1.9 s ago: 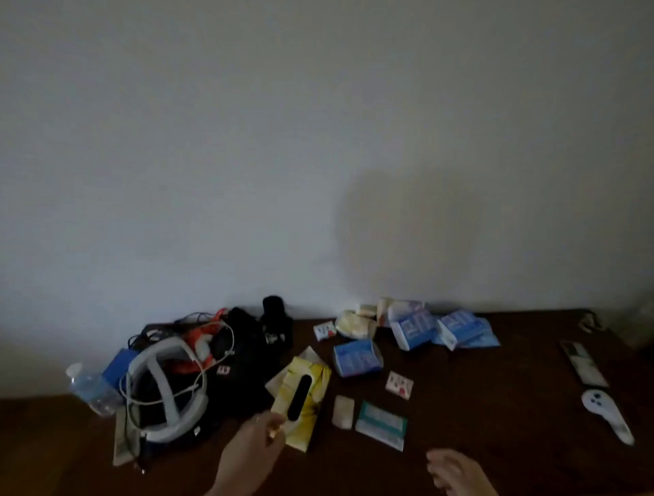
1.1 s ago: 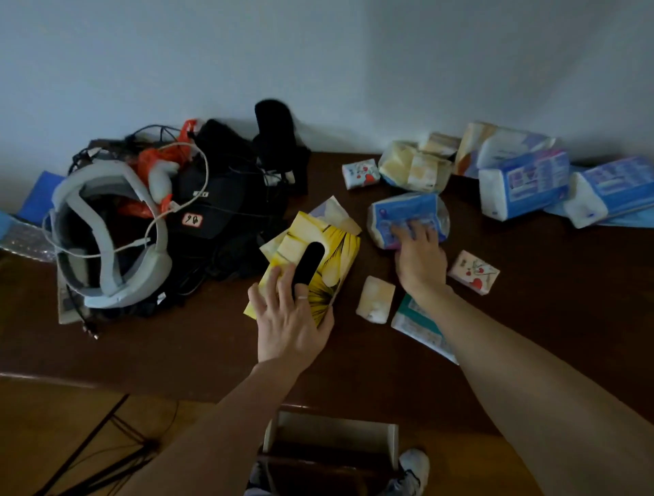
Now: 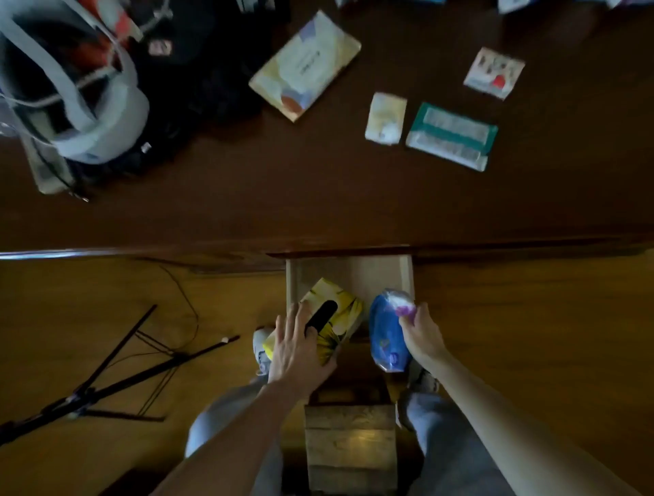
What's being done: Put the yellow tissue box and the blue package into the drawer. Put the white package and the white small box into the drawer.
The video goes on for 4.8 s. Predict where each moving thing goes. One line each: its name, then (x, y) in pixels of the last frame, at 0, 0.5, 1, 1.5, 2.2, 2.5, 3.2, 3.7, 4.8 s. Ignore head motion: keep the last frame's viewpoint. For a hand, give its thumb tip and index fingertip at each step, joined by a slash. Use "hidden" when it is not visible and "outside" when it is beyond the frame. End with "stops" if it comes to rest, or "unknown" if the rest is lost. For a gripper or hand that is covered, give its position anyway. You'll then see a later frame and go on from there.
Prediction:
yellow tissue box: (319, 322) (325, 292) (317, 308) (317, 303) (315, 304) (315, 306) (314, 312) (313, 317) (313, 317)
soft blue tissue package: (390, 330) (366, 305) (367, 313) (363, 309) (361, 309) (359, 309) (340, 313) (346, 310) (346, 310)
flat white wipes package: (305, 64) (305, 64) (305, 64) (305, 64) (305, 64) (305, 64) (305, 64) (305, 64) (317, 80)
left hand: (336, 358)/(311, 335) (341, 307)/(321, 295) (333, 314)/(312, 305) (334, 317)/(315, 307) (333, 301)/(315, 278) (332, 297)/(317, 270) (327, 296)/(315, 274) (327, 296)/(331, 282) (318, 135)/(304, 112)
right hand: (401, 311)/(407, 311) (373, 286)/(372, 289) (372, 296)/(376, 292) (368, 292)/(376, 288) (354, 304)/(366, 285) (352, 309)/(362, 286) (342, 316)/(341, 300) (356, 290)/(352, 277) (363, 131)/(371, 104)

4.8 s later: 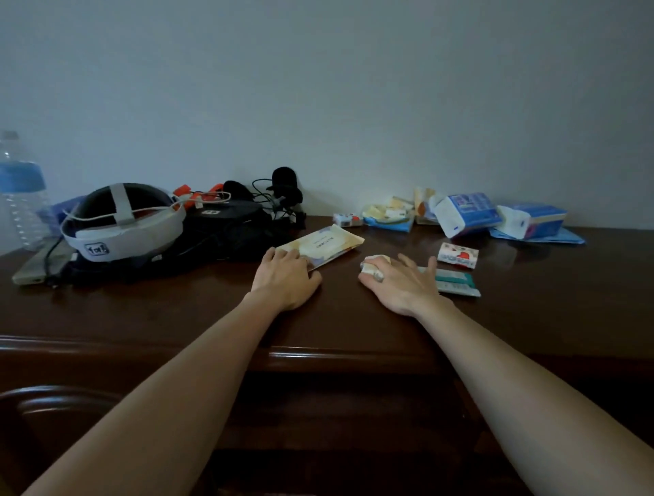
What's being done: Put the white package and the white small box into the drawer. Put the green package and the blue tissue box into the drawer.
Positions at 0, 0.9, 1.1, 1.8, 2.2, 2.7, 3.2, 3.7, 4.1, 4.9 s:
flat white wipes package: (322, 245) outside outside outside outside outside stops
small white and yellow tissue pack: (374, 267) hidden hidden outside outside outside outside outside stops
green and white package: (452, 282) (452, 282) (452, 282) (452, 282) (452, 282) (452, 282) (452, 282) (452, 282) (452, 282) (418, 260)
left hand: (320, 271)/(308, 263) outside outside outside outside outside outside outside (391, 325)/(400, 306) (476, 257)/(466, 234)
right hand: (360, 272)/(365, 262) (420, 488)/(400, 480) outside outside outside outside outside outside (473, 330)/(460, 299) (530, 236)/(548, 231)

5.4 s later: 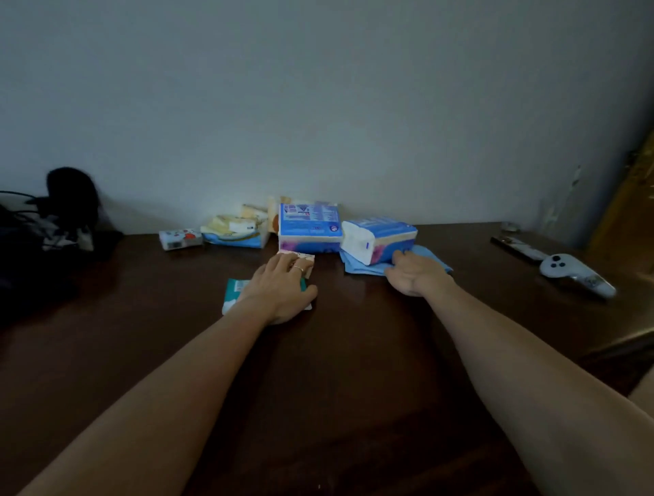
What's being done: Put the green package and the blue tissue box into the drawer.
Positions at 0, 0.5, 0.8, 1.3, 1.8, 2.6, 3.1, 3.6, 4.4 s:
green and white package: (261, 296) (49, 481) outside outside outside outside outside outside outside
blue tissue box: (378, 240) (258, 385) (194, 451) outside outside outside outside outside outside
light blue wet wipe pack: (393, 264) (293, 415) (250, 453) (250, 453) (250, 453) hidden hidden hidden hidden
left hand: (317, 287)/(309, 255) (168, 424)/(142, 383) (89, 446)/(43, 477) outside outside outside outside outside outside
right hand: (388, 264)/(397, 263) (326, 393)/(317, 386) (114, 475)/(268, 333) outside/(150, 492) outside outside outside outside outside

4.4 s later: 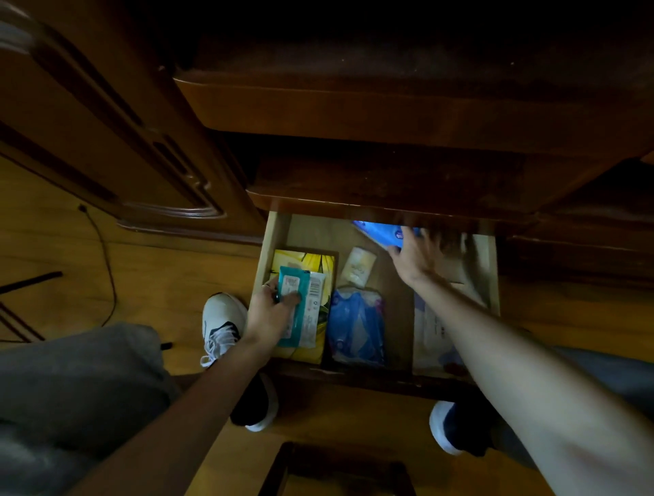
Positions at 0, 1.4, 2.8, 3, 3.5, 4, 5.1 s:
small white and yellow tissue pack: (358, 267) (379, 273) (356, 279) stops
green and white package: (300, 308) (300, 312) (323, 314) (354, 317) (441, 326) (442, 335) (432, 303)
blue tissue box: (386, 233) (313, 234) stops
left hand: (297, 290)/(297, 284) (297, 293)/(300, 289) (315, 296)/(314, 290) (340, 300)/(333, 287) (347, 304)/(349, 297) (342, 306)/(346, 301) (341, 330)/(341, 327)
right hand: (390, 248)/(403, 228) (383, 270)/(394, 256) (369, 283)/(379, 291) (360, 302)/(358, 293) (449, 308)/(466, 264) (438, 347)/(428, 295) (416, 339)/(421, 337)

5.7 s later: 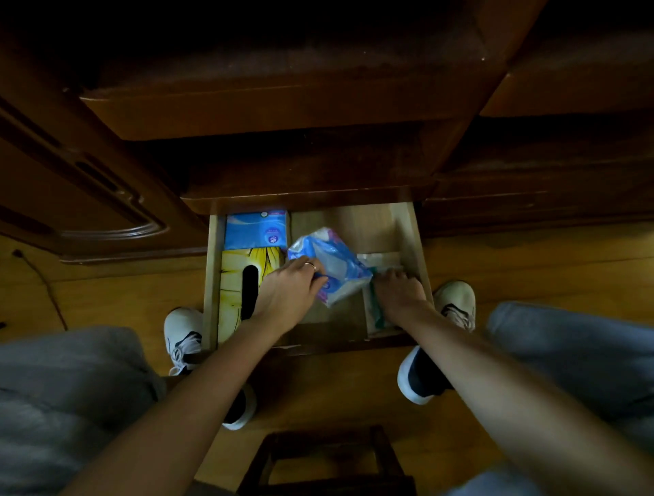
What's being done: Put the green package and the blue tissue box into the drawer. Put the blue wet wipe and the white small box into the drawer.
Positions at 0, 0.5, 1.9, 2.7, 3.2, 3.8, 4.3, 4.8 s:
soft blue tissue package: (329, 266) (362, 223) stops
light blue wet wipe pack: hidden hidden hidden outside outside hidden (213, 246) (201, 271)
small white tissue pack with red print: hidden hidden hidden hidden outside outside (325, 179) (297, 290)
left hand: (327, 275)/(320, 273) (304, 250)/(305, 223) (256, 316)/(248, 285) unknown
right hand: (384, 294)/(379, 272) (361, 231)/(361, 236) (309, 307)/(300, 288) outside outside outside (354, 284)/(350, 286) (299, 291)/(297, 279)

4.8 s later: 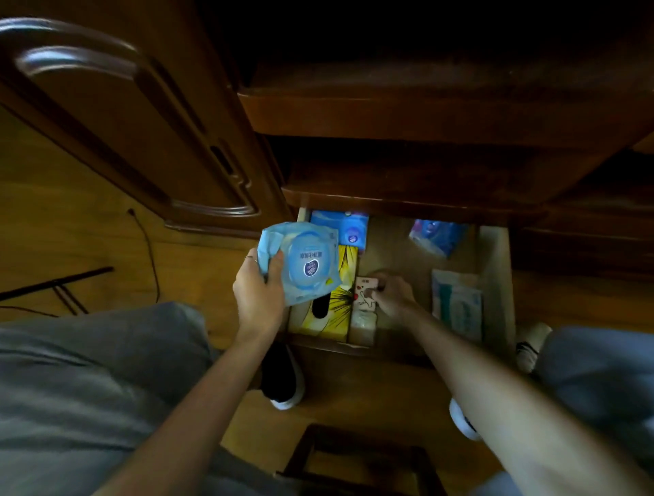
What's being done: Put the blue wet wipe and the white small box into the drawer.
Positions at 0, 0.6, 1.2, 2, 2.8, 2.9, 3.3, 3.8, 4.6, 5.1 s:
flat white wipes package: (457, 300) (457, 300) (457, 300) (517, 307) (464, 302) (465, 300) (455, 304) stops
green and white package: (459, 309) (459, 309) (462, 319) (541, 322) (469, 303) (469, 302) (461, 308) stops
light blue wet wipe pack: (301, 262) (334, 266) (354, 271) (457, 308) (442, 292) stops
small white tissue pack with red print: (366, 294) (365, 295) (365, 295) (365, 295) (365, 295) (365, 295) (365, 295) (365, 296) (385, 301) (376, 299)
left hand: (276, 250)/(278, 257) (300, 256)/(299, 252) (322, 273)/(312, 261) (440, 321)/(433, 306) (446, 302)/(443, 297) (442, 311)/(433, 287) (409, 301)/(412, 290) (329, 307)/(331, 280) (331, 307)/(328, 283) (331, 308)/(328, 285)
right hand: (369, 296)/(368, 283) (431, 310)/(458, 260) (448, 325)/(459, 264) (515, 313)/(526, 292) (452, 294)/(461, 268) (450, 287)/(455, 261) (429, 267)/(432, 233) (366, 321)/(376, 282) (377, 330)/(400, 297) (376, 297)/(393, 306)

